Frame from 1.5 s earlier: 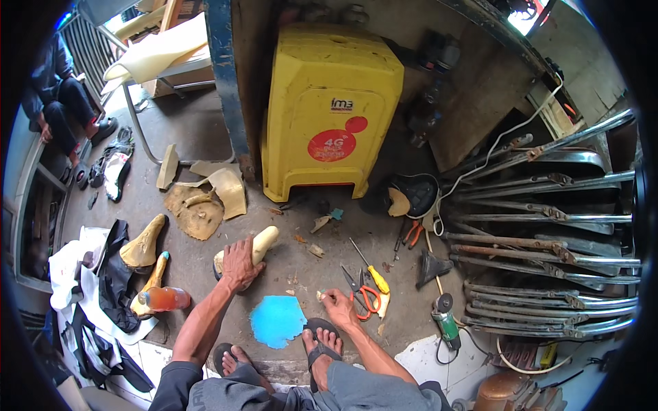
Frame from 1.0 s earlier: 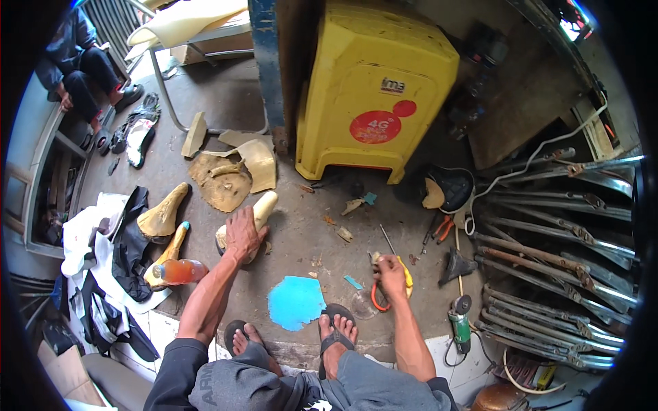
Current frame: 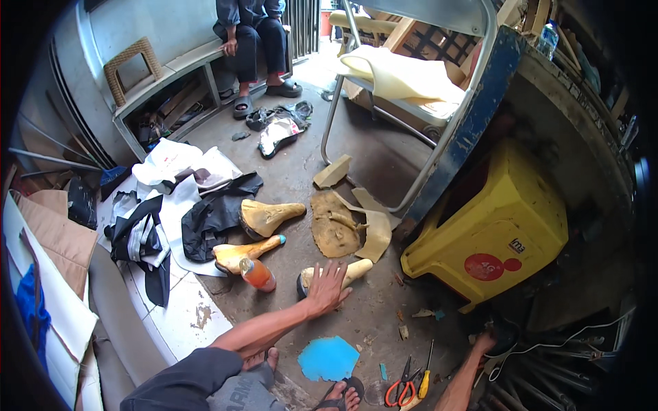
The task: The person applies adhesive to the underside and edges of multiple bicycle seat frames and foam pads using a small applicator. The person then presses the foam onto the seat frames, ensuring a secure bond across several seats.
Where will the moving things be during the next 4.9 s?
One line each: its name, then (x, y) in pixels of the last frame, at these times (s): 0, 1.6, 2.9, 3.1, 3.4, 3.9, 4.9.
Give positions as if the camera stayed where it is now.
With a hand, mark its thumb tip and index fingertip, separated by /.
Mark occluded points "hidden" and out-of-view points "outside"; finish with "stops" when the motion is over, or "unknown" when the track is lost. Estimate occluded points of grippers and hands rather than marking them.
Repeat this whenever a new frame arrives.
black plastic saddle shell: (483, 327) (343, 336) (343, 336) (343, 336) (343, 336) (334, 332) (344, 357)
bottle of amber glue: (258, 274) (258, 274) (302, 312) (269, 291) (266, 282) stops
small foam glue applicator: hidden (387, 357) (313, 347) (369, 334) (355, 344) (347, 338) (356, 345)
left hand: (349, 291)/(344, 267) (288, 312)/(268, 301) (299, 316)/(292, 307) (284, 297)/(270, 284) (282, 293)/(267, 276) (312, 326)/(321, 330) (343, 345)/(352, 342)
right hand: (470, 326)/(472, 325) (391, 360)/(388, 358) (333, 344)/(329, 340) (371, 338)/(367, 335) (360, 346)/(359, 343) (353, 340)/(350, 338) (361, 346)/(359, 346)

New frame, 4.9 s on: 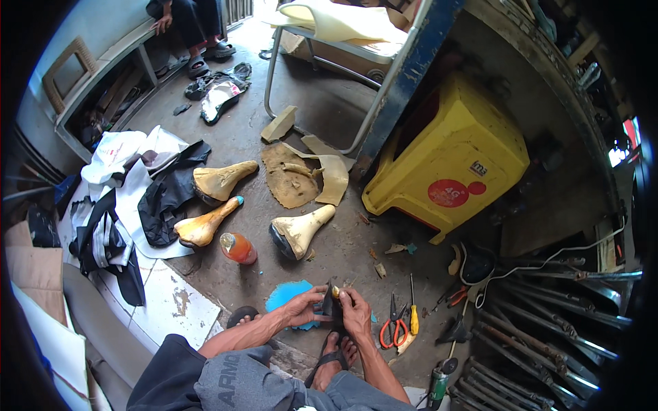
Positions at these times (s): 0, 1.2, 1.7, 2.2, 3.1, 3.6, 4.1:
black plastic saddle shell: (330, 303) (330, 288) (327, 280) (329, 285) (325, 276) (323, 284) (309, 267)
small foam glue applicator: (336, 292) (379, 276) (311, 291) (370, 273) (302, 301) (318, 278) (315, 302)
left hand: (323, 295)/(331, 290) (304, 260)/(328, 271) (304, 261)/(321, 272) (310, 262)/(332, 280) (301, 257)/(327, 274) (306, 256)/(331, 276) (324, 267)/(334, 255)
right hand: (341, 292)/(339, 292) (385, 280)/(384, 278) (321, 296)/(320, 293) (378, 275)/(378, 275) (310, 305)/(309, 300) (326, 283)/(326, 277) (322, 309)/(319, 304)

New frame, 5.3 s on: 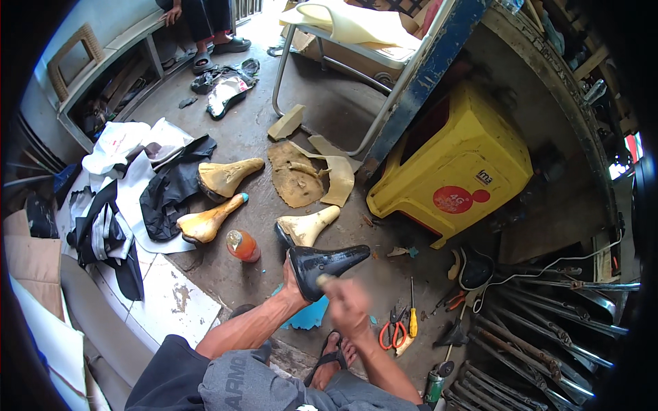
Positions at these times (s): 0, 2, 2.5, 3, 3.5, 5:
black plastic saddle shell: (321, 265) (319, 266) (328, 262) (345, 262) (337, 268) (337, 268)
cream foam-covered saddle: (304, 226) (304, 226) (304, 226) (304, 226) (313, 224) (320, 228)
small foam glue applicator: (323, 281) (385, 255) (326, 286) (367, 282) (364, 279) (404, 294)
worn tan foam pad: (297, 175) (297, 175) (297, 175) (297, 175) (297, 175) (343, 111)
left hand: (300, 247)/(320, 252) (317, 257)/(322, 257) (344, 251)/(361, 231) (317, 245)/(338, 250) (324, 237)/(314, 225) (341, 148)/(337, 135)
right hand: (334, 286)/(334, 281) (388, 261)/(387, 258) (329, 292)/(329, 288) (371, 284)/(366, 285) (371, 280)/(365, 282) (414, 298)/(407, 298)

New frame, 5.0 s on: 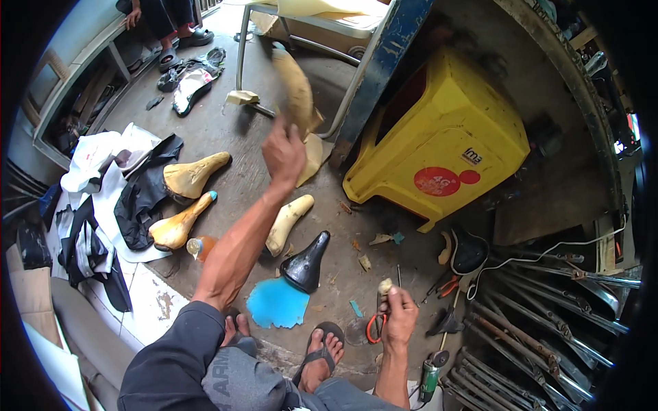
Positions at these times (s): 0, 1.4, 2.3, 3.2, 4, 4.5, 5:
bottle of amber glue: (203, 249) (277, 279) (217, 251) (214, 240) stops
small foam glue applicator: (386, 287) (359, 295) (376, 279) (331, 308) (317, 291) (342, 282) (291, 311)
worn tan foam pad: (295, 90) (364, 279) (364, 279) hidden (311, 302) (313, 293) (310, 274)
left hand: (300, 132)/(295, 118) (282, 280)/(270, 266) (235, 253)/(217, 242) (291, 294)/(303, 280) (305, 284)/(321, 287) (299, 268)/(322, 270) (288, 253)/(315, 252)
right hand: (396, 291)/(389, 291) (370, 299)/(364, 294) (372, 278)/(370, 276) (339, 311)/(340, 306) (332, 288)/(331, 286) (337, 286)/(337, 286) (310, 311)/(307, 309)

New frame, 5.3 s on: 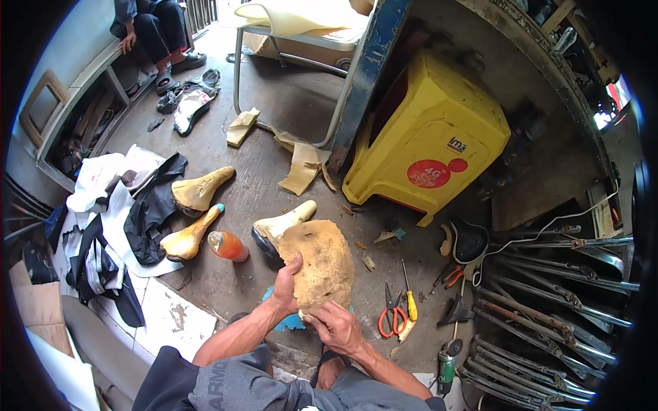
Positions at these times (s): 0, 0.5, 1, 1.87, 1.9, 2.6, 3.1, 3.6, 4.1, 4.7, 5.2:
bottle of amber glue: (227, 246) (227, 246) (227, 246) (280, 266) (285, 272) (245, 261) (229, 256) stops
small foam glue applicator: (302, 313) (358, 258) (372, 270) (353, 274) (347, 275) (379, 284) (358, 284) (359, 284) (343, 296) (326, 302) (336, 299)
worn tan foam pad: (320, 268) (329, 288) (344, 317) stops
left hand: (299, 251)/(324, 249) (315, 262)/(338, 265) (319, 286)/(320, 281) (282, 267)/(273, 253) (286, 271)/(277, 258) (255, 265)/(243, 252) (237, 263)/(223, 247) (237, 272)/(218, 264) (316, 331)/(326, 315) (312, 330)/(322, 315) (308, 329)/(321, 315)
right hand: (320, 311)/(318, 309) (346, 274)/(345, 274) (376, 274)/(374, 272) (360, 279)/(359, 275) (355, 279)/(354, 274) (378, 283)/(378, 284) (358, 283)/(361, 284) (357, 283)/(361, 284) (346, 297)/(348, 295) (329, 303)/(332, 303) (338, 304)/(340, 303)

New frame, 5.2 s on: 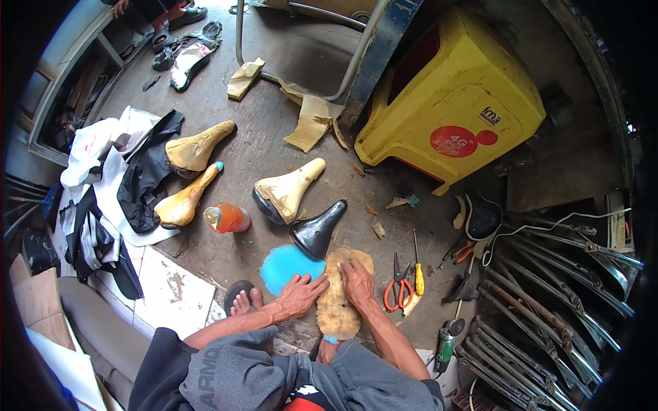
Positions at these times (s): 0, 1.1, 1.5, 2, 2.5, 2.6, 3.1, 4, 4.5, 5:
bottle of amber glue: (226, 218) (252, 217) (292, 251) (330, 261) (347, 264) (346, 260) (350, 239) (370, 242) (351, 218) (340, 214)
small foam glue applicator: (340, 266) (344, 237) (308, 246) (358, 255) (358, 294) (355, 300) (366, 257) (405, 243) (389, 254) (335, 269)
worn tan foam pad: (341, 294) (341, 294) (341, 294) (341, 294) (341, 294) (341, 294) (358, 267) (378, 263) stops
left hand: (310, 298)/(324, 283) (260, 223)/(245, 206) (291, 257)/(288, 241) (342, 272)/(333, 251) (361, 271)/(352, 251) (360, 267)/(351, 248) (366, 246)/(355, 228) (373, 250)/(378, 233) (367, 227)/(352, 214) (355, 221)/(338, 206)
right hand: (342, 272)/(344, 271) (352, 244)/(351, 236) (318, 251)/(316, 241) (364, 256)/(363, 252) (360, 295)/(360, 292) (362, 299)/(361, 296) (369, 260)/(371, 258) (409, 254)/(412, 245) (388, 260)/(387, 256) (336, 277)/(336, 273)

